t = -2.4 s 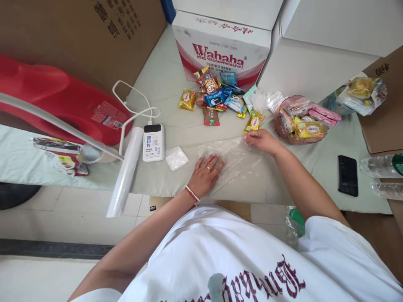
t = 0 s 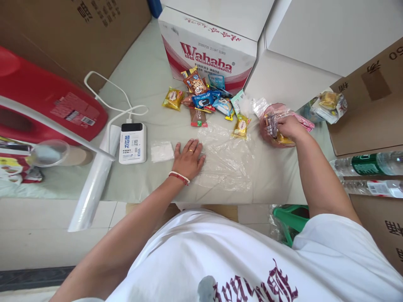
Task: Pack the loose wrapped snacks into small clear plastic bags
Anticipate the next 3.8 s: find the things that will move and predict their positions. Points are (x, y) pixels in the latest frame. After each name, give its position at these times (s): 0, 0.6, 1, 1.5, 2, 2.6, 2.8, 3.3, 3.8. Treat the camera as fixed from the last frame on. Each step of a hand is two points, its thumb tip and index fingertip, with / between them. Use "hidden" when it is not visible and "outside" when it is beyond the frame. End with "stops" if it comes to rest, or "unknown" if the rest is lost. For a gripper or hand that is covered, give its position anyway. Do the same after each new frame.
clear plastic film sheet: (223, 159) (223, 159) (223, 159) (223, 159) (223, 159) (219, 157) (217, 152) (219, 146) (217, 152)
yellow wrapped snack: (242, 126) (242, 126) (241, 126) (234, 125) (220, 152) stops
small white plastic packet: (162, 152) (162, 152) (176, 150) (164, 155) (160, 153) (160, 145) (160, 142) (160, 135) (160, 135)
left hand: (204, 156)/(204, 145) (203, 156)/(204, 145) (206, 158)/(202, 143) (204, 159)/(195, 144) (190, 164)/(199, 155) (189, 171)/(193, 163) (188, 153)/(192, 152) (196, 150)/(196, 156) (192, 148)/(191, 140)
right hand: (275, 127)/(274, 131) (269, 130)/(267, 124) (242, 121)/(252, 122) (236, 134)/(237, 115) (223, 183)/(220, 171) (241, 153)/(242, 155) (241, 149)/(244, 150) (243, 149)/(245, 151) (221, 134)/(221, 124)

